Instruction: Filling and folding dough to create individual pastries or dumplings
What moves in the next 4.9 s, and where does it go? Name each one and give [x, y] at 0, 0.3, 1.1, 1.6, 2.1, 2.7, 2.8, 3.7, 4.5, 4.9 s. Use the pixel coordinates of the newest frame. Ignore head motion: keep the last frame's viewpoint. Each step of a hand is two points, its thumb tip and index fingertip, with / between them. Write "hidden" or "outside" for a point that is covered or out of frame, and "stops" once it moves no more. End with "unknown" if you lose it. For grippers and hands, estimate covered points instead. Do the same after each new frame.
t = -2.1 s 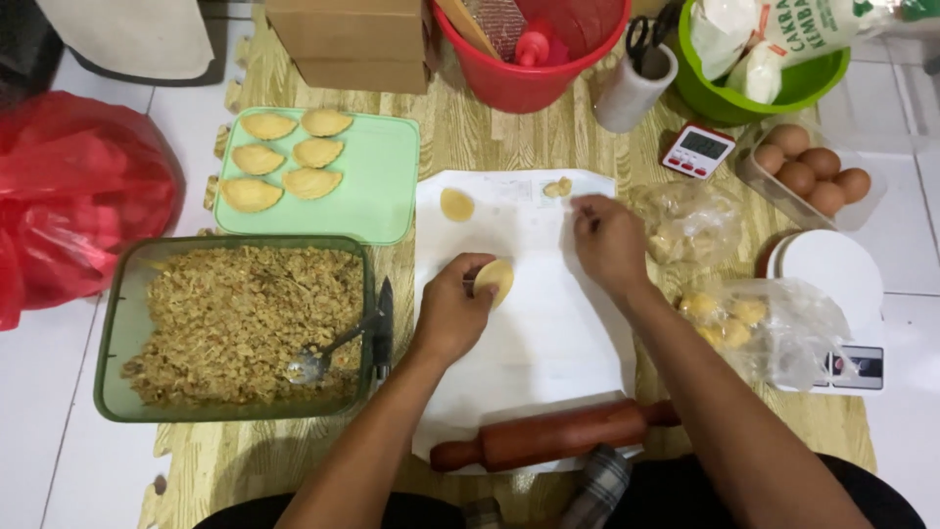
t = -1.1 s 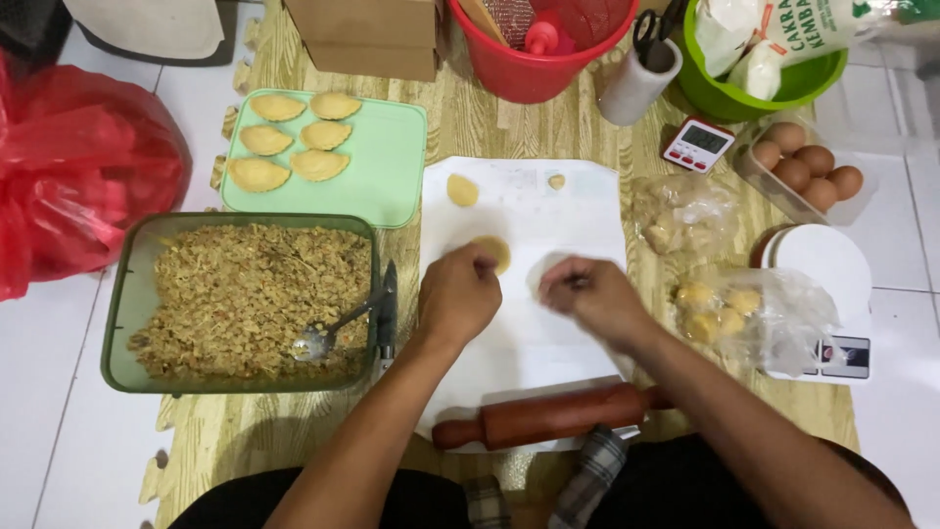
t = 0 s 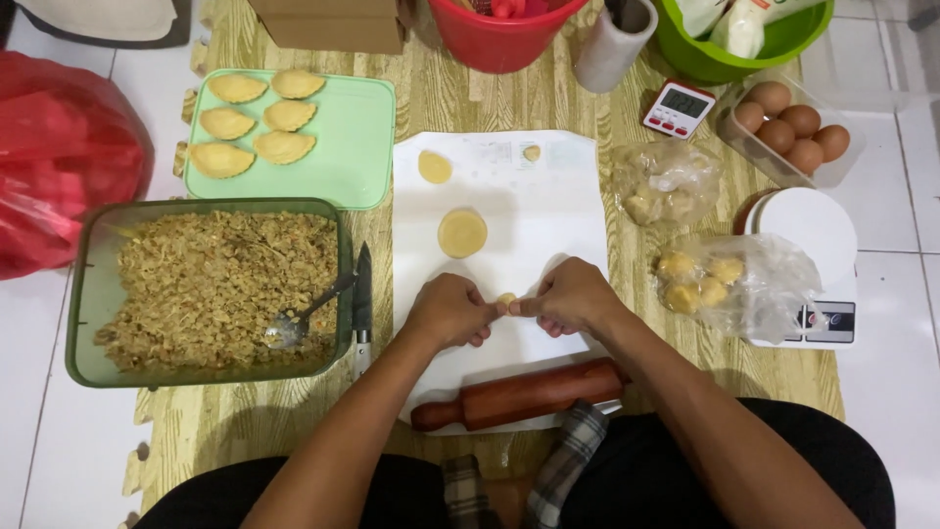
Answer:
right hand: [520, 309]/[540, 315] [514, 304]/[535, 316] [511, 317]/[535, 321] [514, 308]/[537, 317] [513, 291]/[540, 315] [523, 300]/[542, 314] [523, 304]/[542, 317] [518, 290]/[540, 311] [510, 310]/[541, 319] [504, 302]/[540, 315]

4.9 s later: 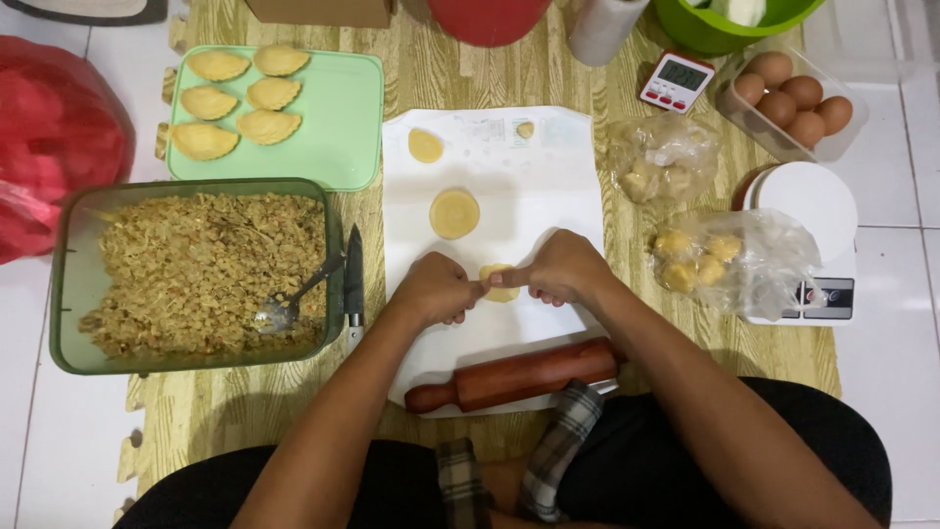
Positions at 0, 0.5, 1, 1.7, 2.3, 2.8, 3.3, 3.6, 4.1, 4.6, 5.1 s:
wooden rolling pin: [533, 373] [533, 373] [533, 373] [533, 373] [533, 373] [533, 373] [533, 373] [533, 373] [533, 373] [532, 356] [509, 283]
left hand: [479, 291]/[469, 309] [480, 285]/[470, 305] [471, 285]/[468, 302] [478, 293]/[464, 310] [482, 297]/[464, 310] [486, 300]/[464, 316] [478, 270]/[466, 309] [482, 282]/[469, 312] [470, 298]/[469, 312] [467, 243]/[474, 272] [482, 267]/[462, 270]
right hand: [496, 279]/[533, 293] [496, 264]/[533, 289] [506, 258]/[534, 289] [506, 293]/[536, 301] [513, 300]/[538, 302] [514, 278]/[537, 291] [510, 264]/[536, 289] [500, 263]/[539, 291] [531, 297]/[543, 303] [559, 376]/[539, 335] [520, 285]/[514, 252]

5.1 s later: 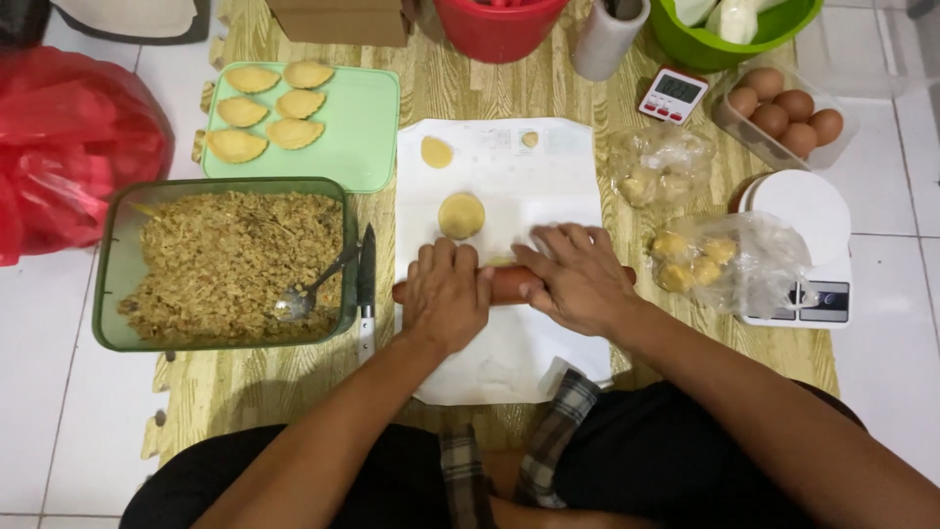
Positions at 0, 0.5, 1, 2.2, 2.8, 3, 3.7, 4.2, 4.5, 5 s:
pale dough piece: [499, 263] [499, 263] [499, 263] [496, 278] [491, 270] [491, 275] [479, 266] [464, 262] [455, 237] [438, 205]
wooden rolling pin: [514, 285] [515, 266] [511, 253] [534, 355] stops
left hand: [488, 269]/[470, 272] [484, 245]/[470, 228] [476, 221]/[454, 190] [443, 248]/[458, 241] [447, 265]/[454, 266] [449, 268]/[453, 269] [465, 286]/[466, 275] [474, 295]/[472, 274] [485, 290]/[484, 280] [463, 246]/[460, 253]
right hand: [524, 287]/[520, 256] [525, 240]/[517, 209] [519, 210]/[509, 180] [514, 269]/[510, 260] [516, 271]/[509, 264] [519, 274]/[512, 272] [508, 272]/[500, 273] [515, 280]/[508, 279] [514, 263]/[507, 256] [490, 236]/[490, 231]

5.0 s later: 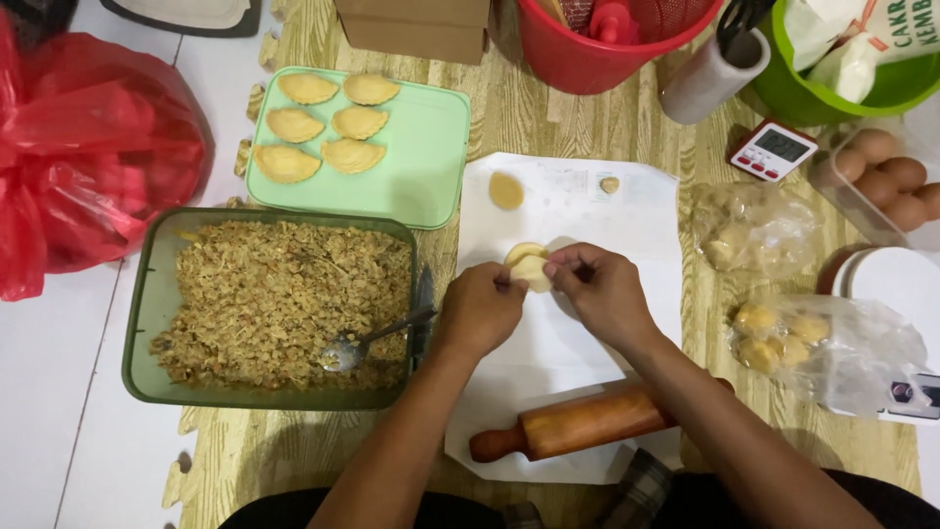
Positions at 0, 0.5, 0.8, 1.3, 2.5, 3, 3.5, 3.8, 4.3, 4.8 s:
yellow dough disc: [524, 254] [524, 254] [524, 254] [524, 254] [522, 270] [564, 270] [576, 319] stops
pale dough piece: [532, 273] [539, 269] [535, 282] [528, 272] [522, 267] [564, 268] hidden hidden hidden hidden
wooden rolling pin: [599, 422] [599, 422] [599, 422] [599, 422] [599, 422] [599, 422] [602, 419] [599, 342] [582, 303] [586, 326]
left hand: [522, 287]/[513, 288] [520, 276]/[516, 280] [514, 286]/[508, 287] [506, 279]/[502, 280] [518, 285]/[487, 281] [512, 299]/[488, 274] [497, 284]/[493, 283] [572, 286]/[554, 290] [539, 241]/[519, 277] [550, 295]/[525, 299]
right hand: [549, 275]/[548, 268] [560, 271]/[557, 267] [554, 288]/[552, 282] [547, 267]/[545, 262] [535, 259]/[538, 246] [581, 283]/[581, 261] [620, 447]/[605, 384] [603, 370]/[611, 311] [593, 265]/[607, 269] [596, 311]/[604, 300]

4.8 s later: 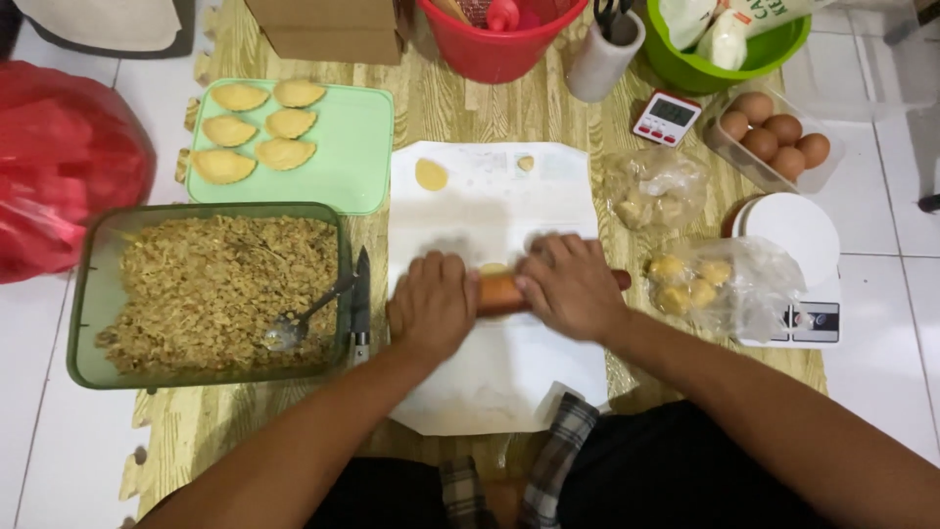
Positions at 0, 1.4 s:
wooden rolling pin: [507, 294] [537, 361]
left hand: [474, 270]/[454, 277] [483, 270]/[445, 232]
right hand: [519, 282]/[529, 273] [557, 375]/[540, 329]

